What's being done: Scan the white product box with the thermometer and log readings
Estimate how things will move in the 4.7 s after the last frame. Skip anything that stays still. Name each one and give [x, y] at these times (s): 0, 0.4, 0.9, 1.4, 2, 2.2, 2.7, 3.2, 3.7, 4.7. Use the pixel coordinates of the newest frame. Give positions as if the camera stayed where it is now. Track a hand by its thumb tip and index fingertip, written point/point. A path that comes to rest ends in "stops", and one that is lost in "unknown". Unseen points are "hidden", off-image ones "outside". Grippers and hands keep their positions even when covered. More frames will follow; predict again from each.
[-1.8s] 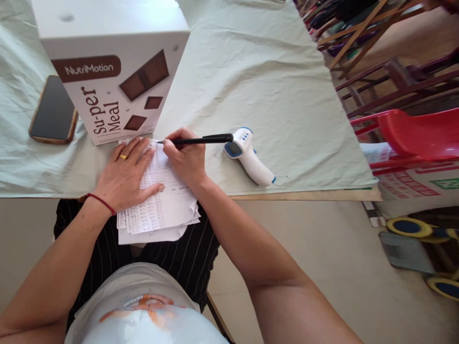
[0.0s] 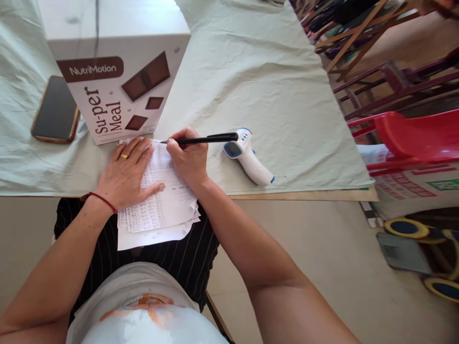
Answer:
white Super Meal product box: [115, 71] [115, 71] [115, 71] [115, 71] [115, 71] [115, 71] [115, 71] [127, 89] [140, 109] [146, 142]
black pen: [199, 140] [199, 139] [198, 140] [200, 140] [199, 140] [199, 140] [195, 154] [193, 140] stops
white and blue infrared thermometer: [247, 157] [247, 157] [247, 157] [247, 157] [247, 157] [247, 157] [247, 157] [247, 157] [247, 157] [259, 226]
right hand: [170, 141]/[171, 145] [171, 141]/[171, 145] [170, 141]/[171, 146] [170, 139]/[170, 145] [171, 140]/[170, 145] [170, 140]/[170, 145] [192, 141]/[179, 131] [170, 171]/[166, 155] [171, 168]/[164, 156] [234, 254]/[203, 204]

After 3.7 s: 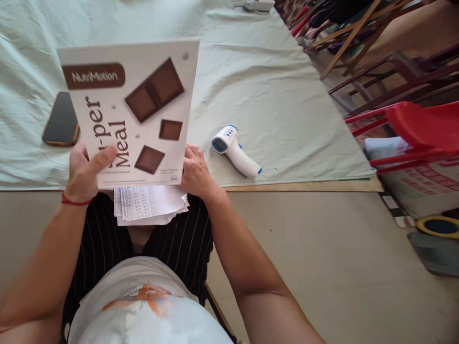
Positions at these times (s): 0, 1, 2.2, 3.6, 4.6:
white Super Meal product box: [131, 115] [139, 142] [145, 150] stops
white and blue infrared thermometer: [235, 151] [227, 203] [165, 218] [162, 221] [221, 212]
left hand: [116, 145]/[114, 134] [123, 167]/[121, 152] [123, 183]/[122, 156] [123, 185]/[122, 160] [123, 183]/[121, 156]
right hand: [167, 167]/[160, 156] [205, 227]/[186, 192] [138, 240]/[145, 236] [138, 244]/[146, 239] [180, 218]/[191, 199]

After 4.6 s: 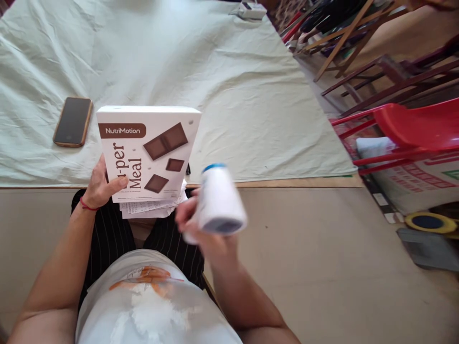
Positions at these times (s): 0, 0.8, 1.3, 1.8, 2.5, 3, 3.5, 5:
white Super Meal product box: [148, 153] [121, 103] [139, 93] [143, 95] stops
black pen: [189, 170] [189, 170] [203, 144] [184, 134] [185, 140] [187, 139] [187, 140] [195, 139]
white and blue infrared thermometer: [215, 203] [240, 156] stops
left hand: [128, 180]/[126, 155] [107, 122]/[105, 107] [129, 121]/[115, 91] [143, 153]/[105, 95] [144, 152]/[110, 92] [142, 151]/[109, 92] stops
right hand: [180, 210]/[189, 194] [185, 154]/[187, 139] [196, 146]/[201, 132] [159, 138]/[162, 140] [162, 142]/[168, 147] [164, 141]/[169, 146] [163, 142]/[169, 147] [168, 139]/[172, 145]

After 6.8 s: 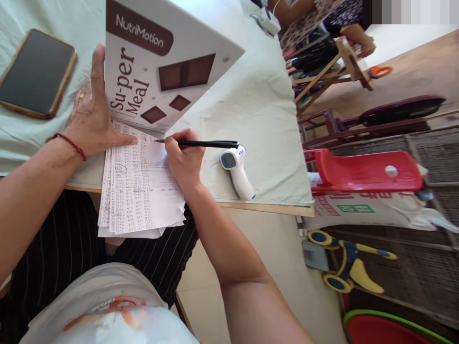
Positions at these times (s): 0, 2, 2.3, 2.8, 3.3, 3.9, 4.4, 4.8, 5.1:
white Super Meal product box: [165, 59] [145, 59] [170, 84] [158, 154] stops
black pen: [197, 143] [188, 154] hidden hidden hidden hidden hidden hidden hidden
white and blue infrared thermometer: [237, 171] [234, 164] [255, 158] [171, 257] [167, 243] [165, 251] stops
left hand: [129, 144]/[100, 48] [122, 110]/[118, 76] [135, 146]/[133, 103] [125, 183]/[118, 146] [124, 188]/[118, 153] [124, 187]/[120, 151] [123, 191]/[121, 146] [122, 191]/[119, 149] [121, 191]/[118, 150]
right hand: [168, 137]/[171, 144] [228, 174]/[232, 166] [238, 169]/[244, 164] [152, 302]/[145, 272] [147, 274]/[145, 254] [141, 278]/[142, 260] [140, 273]/[143, 256] [136, 272]/[141, 258] [136, 272]/[140, 256]

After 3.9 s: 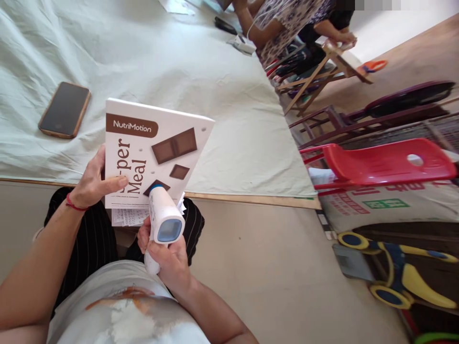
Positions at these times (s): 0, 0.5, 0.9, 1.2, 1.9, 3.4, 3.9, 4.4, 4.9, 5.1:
white Super Meal product box: [153, 157] [152, 156] [152, 156] [152, 156] [149, 155] [153, 89] stops
black pen: hidden hidden hidden hidden hidden [202, 157] [184, 154] stops
white and blue infrared thermometer: [163, 225] [162, 224] [161, 224] [161, 224] [222, 159] [228, 166] stops
right hand: [145, 242]/[147, 240] [144, 242]/[148, 238] [142, 242]/[147, 240] [142, 242]/[146, 239] [213, 167]/[224, 159] [183, 144]/[177, 144] [156, 153]/[158, 156] stops

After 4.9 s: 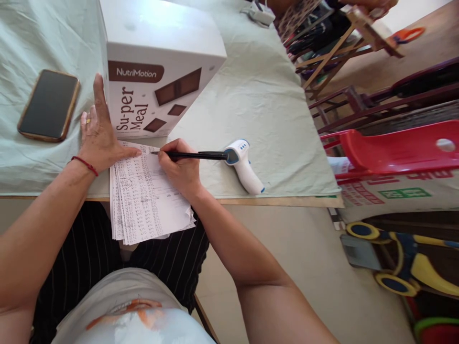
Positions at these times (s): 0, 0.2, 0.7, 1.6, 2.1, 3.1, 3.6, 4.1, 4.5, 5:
white Super Meal product box: [156, 73] [156, 73] [156, 73] [156, 73] [156, 73] [156, 73] [156, 73] [141, 54] [116, 23] [167, 88]
black pen: [190, 155] [190, 154] [190, 154] [194, 153] [192, 153] [192, 153] [191, 165] [183, 165] stops
left hand: [137, 151]/[109, 89] [138, 151]/[109, 87] [138, 154]/[109, 85] [140, 157]/[103, 84] [136, 145]/[107, 88] [140, 152]/[105, 85] [130, 138]/[105, 81] unknown
right hand: [159, 153]/[161, 156] [159, 153]/[161, 157] [159, 153]/[161, 156] [164, 151]/[166, 156] [163, 152]/[165, 157] [163, 152]/[165, 156] [179, 147]/[170, 141] [166, 176]/[158, 159] [155, 177]/[153, 164] [191, 165]/[186, 165]

